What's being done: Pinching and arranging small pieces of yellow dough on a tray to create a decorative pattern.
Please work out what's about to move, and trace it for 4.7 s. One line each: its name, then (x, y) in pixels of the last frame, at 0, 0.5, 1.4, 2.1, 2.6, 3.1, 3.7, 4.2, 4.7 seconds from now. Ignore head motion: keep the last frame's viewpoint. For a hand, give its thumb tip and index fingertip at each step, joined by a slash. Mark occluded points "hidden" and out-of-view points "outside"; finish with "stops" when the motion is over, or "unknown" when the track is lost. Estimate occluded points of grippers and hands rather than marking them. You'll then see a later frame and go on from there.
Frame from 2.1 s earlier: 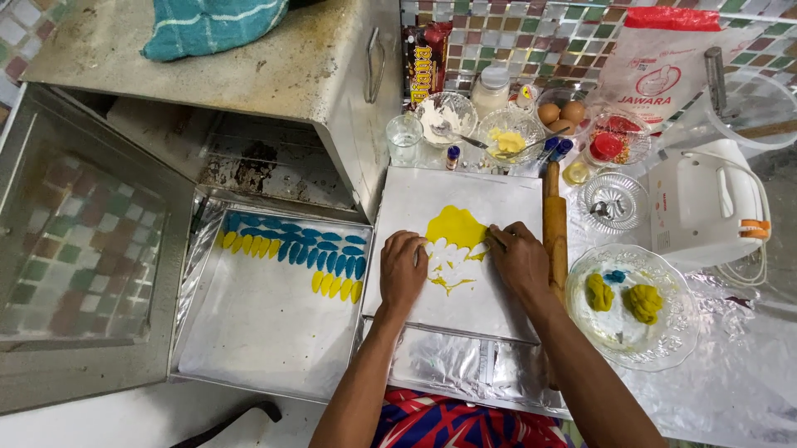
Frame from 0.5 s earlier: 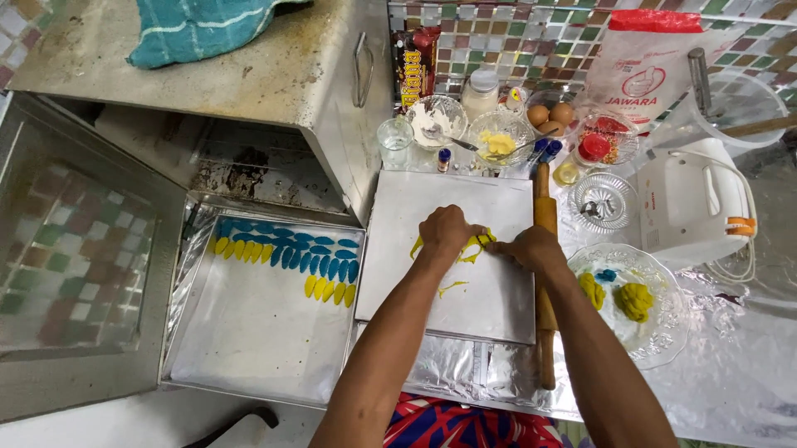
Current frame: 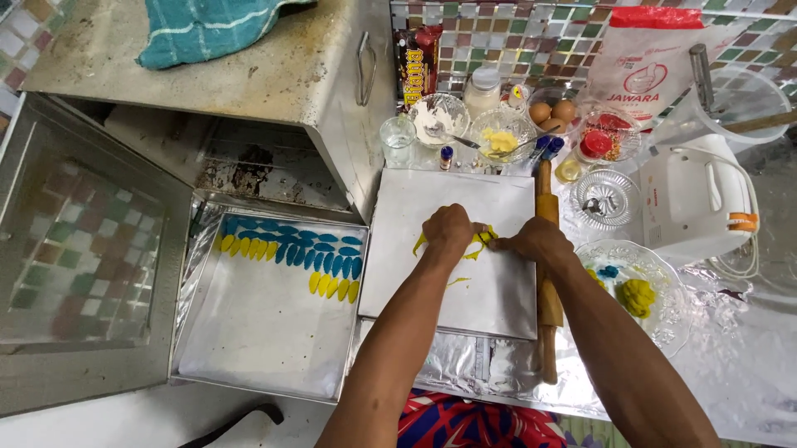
leaf-shaped metal cookie cutter: (483, 236) (484, 235) (487, 229) (509, 226) (509, 238) (500, 242) (508, 243) (515, 244) (506, 246)
left hand: (477, 228)/(464, 229) (478, 226)/(463, 230) (469, 215)/(450, 220) (476, 230)/(469, 229) (487, 242)/(482, 238) (480, 237)/(477, 238) (476, 238)/(475, 233) (477, 238)/(476, 233) (488, 252)/(491, 230)
right hand: (487, 246)/(525, 244) (491, 243)/(527, 245) (488, 241)/(491, 232) (507, 232)/(512, 223) (506, 244)/(509, 231) (492, 251)/(495, 236) (486, 243)/(491, 242) (500, 239)/(502, 233) (510, 238)/(502, 237)

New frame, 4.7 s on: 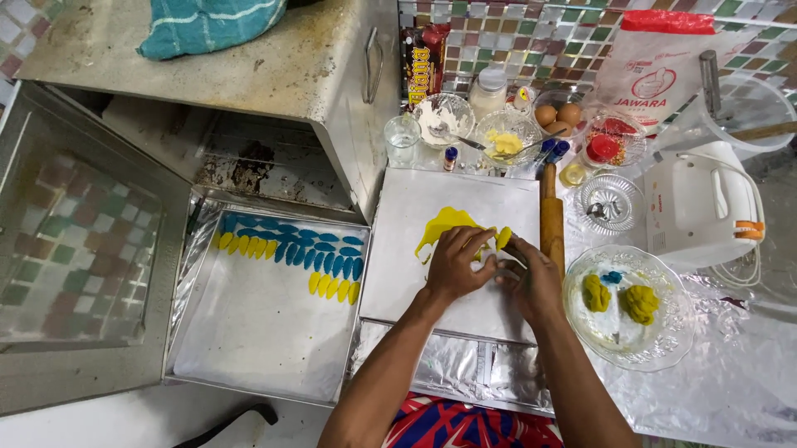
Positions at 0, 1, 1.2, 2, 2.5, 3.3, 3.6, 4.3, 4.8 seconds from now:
leaf-shaped yellow dough piece: (503, 236) (416, 243) (363, 253) (305, 279) stops
left hand: (493, 256)/(496, 233) (409, 243)/(413, 242) (361, 256)/(359, 252) (299, 280)/(304, 275) (299, 275)/(303, 273) (291, 279)/(302, 265) (294, 285)/(302, 271) (328, 262)/(329, 257) (420, 251)/(424, 243)
right hand: (516, 241)/(507, 241) (488, 255)/(481, 263) (487, 256)/(482, 261) (483, 256)/(483, 278) (484, 258)/(481, 266) (484, 257)/(482, 272) (484, 257)/(483, 274) (511, 249)/(512, 241) (518, 254)/(521, 242)

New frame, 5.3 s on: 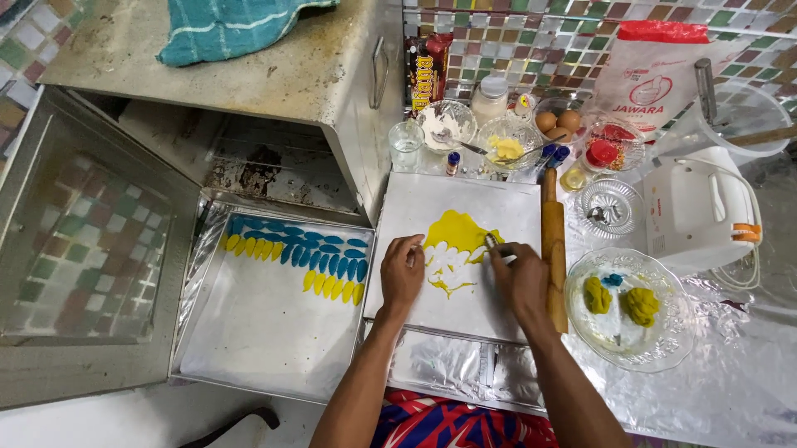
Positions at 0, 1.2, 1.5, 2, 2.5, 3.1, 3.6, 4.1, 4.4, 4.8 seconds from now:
leaf-shaped metal cookie cutter: (493, 244) (432, 247) (435, 236) (434, 236) (434, 234) hidden hidden hidden hidden hidden
right hand: (494, 253)/(495, 251) (447, 253)/(440, 241) (449, 240)/(440, 228) (446, 240)/(438, 231) (450, 238)/(438, 222) (457, 250)/(439, 233) (458, 257)/(437, 234) (452, 255)/(430, 232) stops

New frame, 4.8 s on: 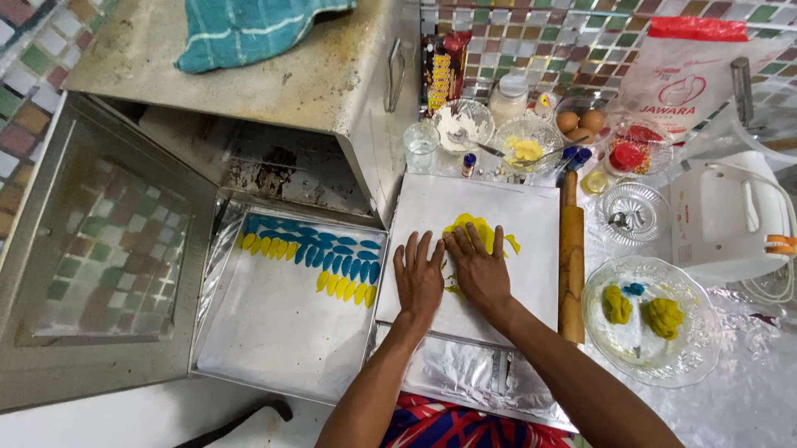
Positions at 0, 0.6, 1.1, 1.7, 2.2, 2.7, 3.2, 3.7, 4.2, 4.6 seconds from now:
leaf-shaped metal cookie cutter: hidden (443, 243) (447, 230) (475, 234) (455, 268) stops
small dark green leaf stamp: hidden hidden hidden hidden hidden hidden (461, 222) (481, 220) (479, 222) (480, 232)
left hand: (435, 260)/(442, 244) (428, 257)/(431, 236) (428, 258)/(432, 237) (436, 252)/(433, 248) (436, 250)/(433, 248) (427, 242)/(425, 245) (426, 244)/(425, 241) (448, 251)/(443, 235) stops
right hand: (463, 260)/(446, 238) (460, 242)/(452, 243) (461, 235)/(455, 222) (482, 248)/(480, 229) (461, 278)/(455, 261) (443, 254)/(441, 241) (449, 224)/(450, 220) (463, 220)/(462, 220) (462, 221)/(456, 213) (471, 231)/(466, 223)

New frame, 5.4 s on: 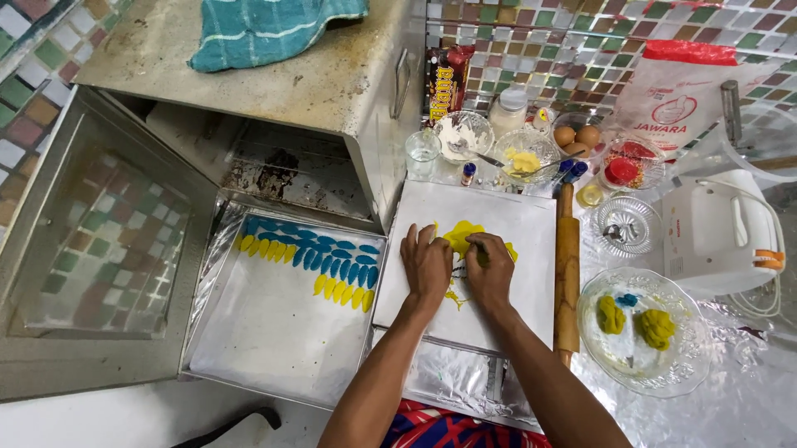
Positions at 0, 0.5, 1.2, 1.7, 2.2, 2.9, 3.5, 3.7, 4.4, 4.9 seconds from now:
small dark green leaf stamp: (482, 254) (483, 254) (483, 254) (483, 253) (481, 254) (482, 254) (481, 253) (482, 253) (484, 255) (489, 280)
leaf-shaped yellow dough piece: hidden hidden (442, 249) (381, 259) (311, 279) stops
left hand: (449, 247)/(446, 245) (452, 244)/(450, 245) (440, 255)/(440, 245) (378, 268)/(377, 259) (306, 278)/(308, 273) (304, 280)/(308, 278) (303, 281)/(307, 277) (299, 280)/(303, 277) (301, 287)/(297, 291) (332, 273)/(333, 269)
right hand: (474, 247)/(467, 240) (476, 246)/(470, 239) (476, 245)/(470, 239) (476, 245)/(469, 239) (475, 246)/(468, 240) (475, 247)/(467, 241) (474, 247)/(467, 242) (474, 248)/(467, 241) (478, 247)/(470, 241) (482, 269)/(474, 267)

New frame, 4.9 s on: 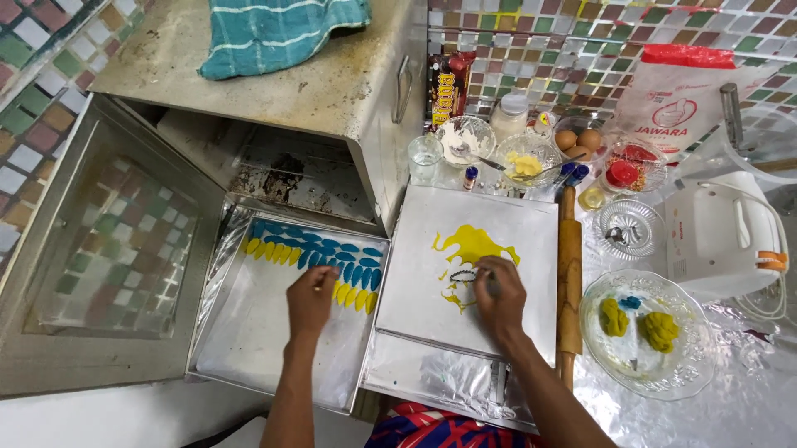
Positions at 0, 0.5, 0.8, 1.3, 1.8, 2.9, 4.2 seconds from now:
leaf-shaped metal cookie cutter: (463, 276) (475, 273) (511, 263) (508, 266) (498, 258) (474, 247) (468, 248)
left hand: (336, 275)/(337, 271) (436, 262)/(433, 256) (436, 257)/(435, 250) (435, 260)/(436, 257) (433, 258)/(435, 257) (454, 270)/(458, 253) (455, 270)/(459, 251)
right hand: (484, 270)/(476, 268) (474, 285)/(469, 280) (512, 266)/(508, 261) (503, 268)/(501, 264) (498, 258)/(490, 254) (480, 249)/(473, 242) (483, 258)/(471, 228)

